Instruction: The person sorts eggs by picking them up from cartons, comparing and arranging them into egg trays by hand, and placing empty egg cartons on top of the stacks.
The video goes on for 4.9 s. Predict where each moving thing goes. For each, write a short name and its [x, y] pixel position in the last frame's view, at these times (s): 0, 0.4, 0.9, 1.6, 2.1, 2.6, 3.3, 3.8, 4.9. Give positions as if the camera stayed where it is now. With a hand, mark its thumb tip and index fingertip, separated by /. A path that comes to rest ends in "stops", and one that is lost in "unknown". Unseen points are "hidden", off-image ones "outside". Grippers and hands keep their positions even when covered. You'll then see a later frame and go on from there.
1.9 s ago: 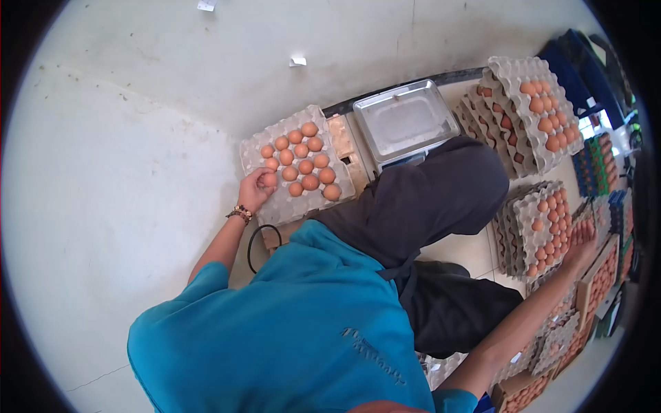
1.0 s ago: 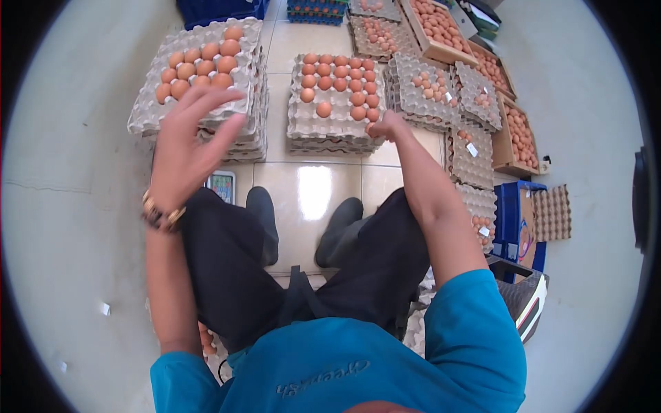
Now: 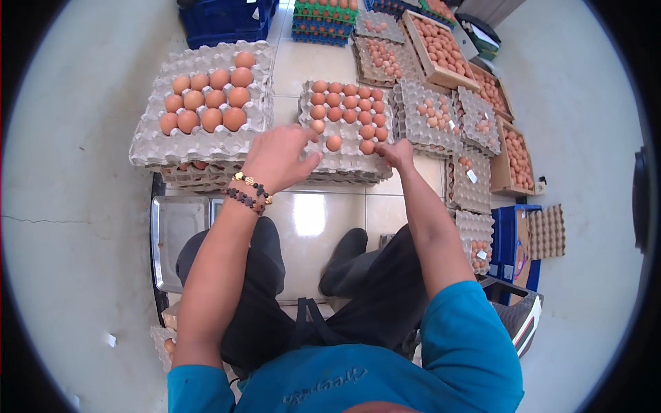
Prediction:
brown egg: [395, 150] [390, 144] [389, 142] [388, 139] hidden hidden hidden hidden [263, 209]
brown egg: [381, 149] [370, 132] [320, 123] [323, 136] [244, 185] [153, 254] hidden hidden hidden
brown egg: [367, 147] [367, 147] [367, 147] [370, 127] [387, 149] [151, 222] [193, 397] [188, 388] hidden
left hand: [317, 154]/[312, 143] [349, 157]/[349, 124] [335, 120]/[337, 116] [327, 106]/[340, 121] [361, 151]/[361, 144] [124, 227]/[152, 200] [192, 395]/[190, 394] [183, 393]/[186, 391] [163, 339]/[152, 331]
right hand: [379, 146]/[388, 156] [379, 123]/[375, 129] [374, 130]/[381, 136] [376, 122]/[371, 129] [361, 173]/[365, 162] [367, 118]/[355, 124] [366, 106]/[354, 106] [370, 106]/[362, 106] [271, 156]/[245, 195]

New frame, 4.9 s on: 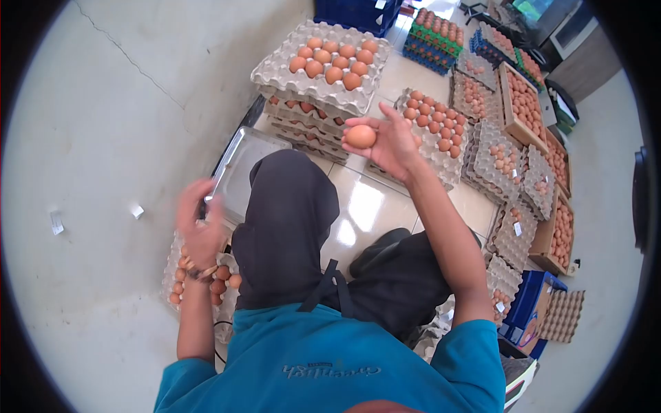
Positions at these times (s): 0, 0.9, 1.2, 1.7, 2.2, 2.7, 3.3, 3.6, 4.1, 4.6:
brown egg: [360, 136] [299, 106] [198, 176] [181, 310] [193, 313] hidden hidden hidden hidden hidden
brown egg: [454, 151] hidden hidden hidden hidden hidden [455, 149] [463, 147] [457, 135] [445, 116]
brown egg: [444, 145] [444, 145] [444, 145] [444, 145] [444, 145] [444, 145] [444, 145] [444, 145] [444, 140] [427, 102]
left hand: [216, 197]/[213, 183] [279, 88]/[312, 86] [189, 169]/[209, 159] [187, 308]/[180, 302] [199, 319]/[189, 312] [178, 261]/[181, 268] [423, 135]/[419, 125] [410, 131]/[406, 119] [408, 122]/[404, 112] [434, 115]/[438, 96]
right hand: [382, 102]/[349, 124] [444, 84]/[408, 90] [456, 99]/[438, 103] [456, 112]/[444, 116] [461, 119]/[450, 122] [487, 124]/[480, 130] [453, 149]/[458, 148] [466, 144]/[463, 145] [444, 135]/[449, 141] [440, 92]/[432, 103]

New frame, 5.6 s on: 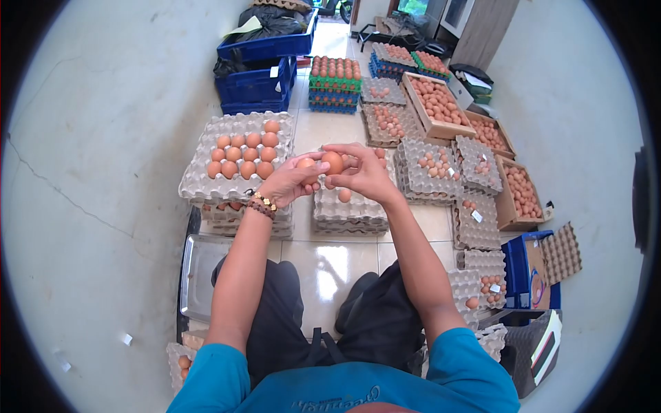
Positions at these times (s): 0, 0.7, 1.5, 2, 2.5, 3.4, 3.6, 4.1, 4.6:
brown egg: [332, 162] [240, 207] [175, 387] outside stops
brown egg: [306, 165] [216, 224] [179, 399] outside outside hidden hidden hidden hidden
brown egg: [344, 195] [344, 195] [344, 195] [344, 195] [344, 195] [344, 195] [344, 195] [344, 195] [348, 179]
left hand: [326, 166]/[328, 159] [237, 224]/[238, 183] [176, 385]/[172, 381] outside outside [199, 403]/[201, 401] [182, 352]/[187, 354] [314, 203]/[320, 190] [307, 218]/[314, 207]
right hand: [328, 180]/[326, 149] [344, 153]/[341, 146] [353, 156]/[348, 150] [355, 155]/[350, 152] [357, 154]/[353, 151] [360, 158]/[358, 154] [373, 156]/[372, 155] [349, 194]/[350, 187] [345, 174]/[347, 177]

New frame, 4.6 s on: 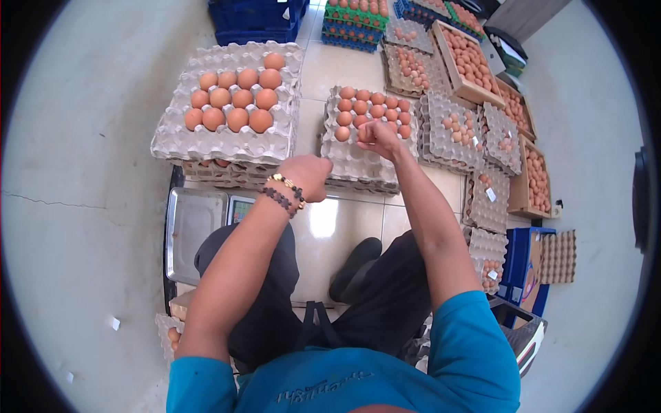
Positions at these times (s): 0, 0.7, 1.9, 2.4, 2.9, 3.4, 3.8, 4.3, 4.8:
brown egg: [366, 134] [366, 136] [363, 130] [351, 134] [186, 210] [192, 358] [228, 365] [228, 364] hidden
brown egg: [342, 133] [344, 125] [331, 127] [319, 132] [164, 223] [193, 367] [232, 374] [228, 373] hidden
left hand: [313, 189]/[323, 172] [331, 148]/[328, 113] [348, 121]/[346, 112] [352, 141]/[358, 119] [176, 232]/[178, 183] [198, 362]/[186, 354] [238, 370]/[221, 363] [232, 373]/[217, 371] [217, 372]/[211, 369]
right hand: [364, 128]/[365, 132] [349, 121]/[350, 126] [360, 152]/[362, 111] [353, 159]/[356, 120] [396, 116]/[383, 115] [402, 115]/[393, 116] [392, 113]/[386, 111] [400, 112]/[393, 111] [436, 116]/[428, 116]

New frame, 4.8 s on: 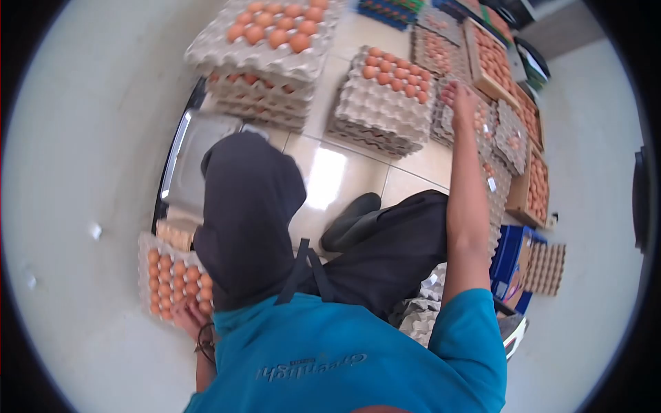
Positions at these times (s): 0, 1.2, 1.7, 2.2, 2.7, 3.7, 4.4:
brown egg: [422, 96] [423, 98] [424, 86] [408, 61] [401, 51] [382, 25] hidden
brown egg: [410, 91] [410, 91] [411, 73] [371, 39] [372, 40] [366, 29] hidden
brown egg: [398, 85] [398, 85] [398, 85] [398, 85] [397, 83] hidden outside
brown egg: [383, 78] [383, 78] [383, 78] [383, 78] [383, 78] [383, 78] [405, 59]
left hand: [191, 302]/[185, 299] [391, 137]/[389, 118] [391, 91]/[394, 72] [390, 44]/[386, 27] [386, 44]/[387, 34] [402, 31]/[388, 16] outside
right hand: [454, 81]/[447, 81] [419, 86]/[420, 90] [420, 64]/[414, 72] [397, 40]/[397, 50] [397, 85]/[404, 84] [387, 74]/[394, 72] [413, 53]/[406, 59]

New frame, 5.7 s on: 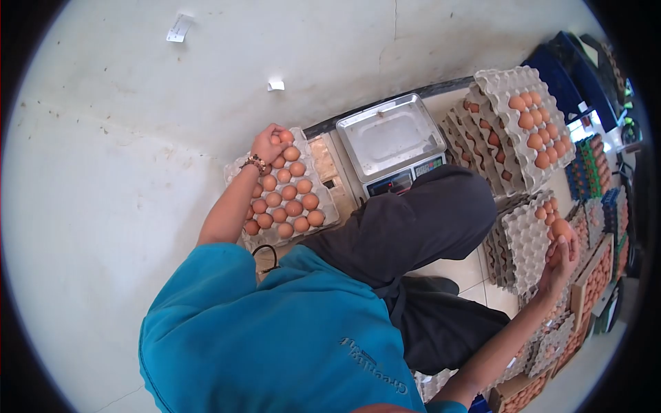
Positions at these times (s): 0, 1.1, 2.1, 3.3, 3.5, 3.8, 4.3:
brown egg: [560, 228] [553, 229] [507, 258] hidden hidden [349, 205] [237, 159]
left hand: [289, 143]/[284, 132] [268, 141]/[266, 134] [279, 153]/[271, 143] [437, 240]/[470, 260] [410, 246]/[436, 256] [340, 187]/[359, 191] [241, 156]/[235, 150]
right hand: [563, 236]/[565, 224] [558, 236]/[557, 223] [488, 244]/[493, 245] [407, 276]/[413, 262] [393, 271]/[402, 248] [480, 263]/[487, 235] [584, 261]/[579, 238]

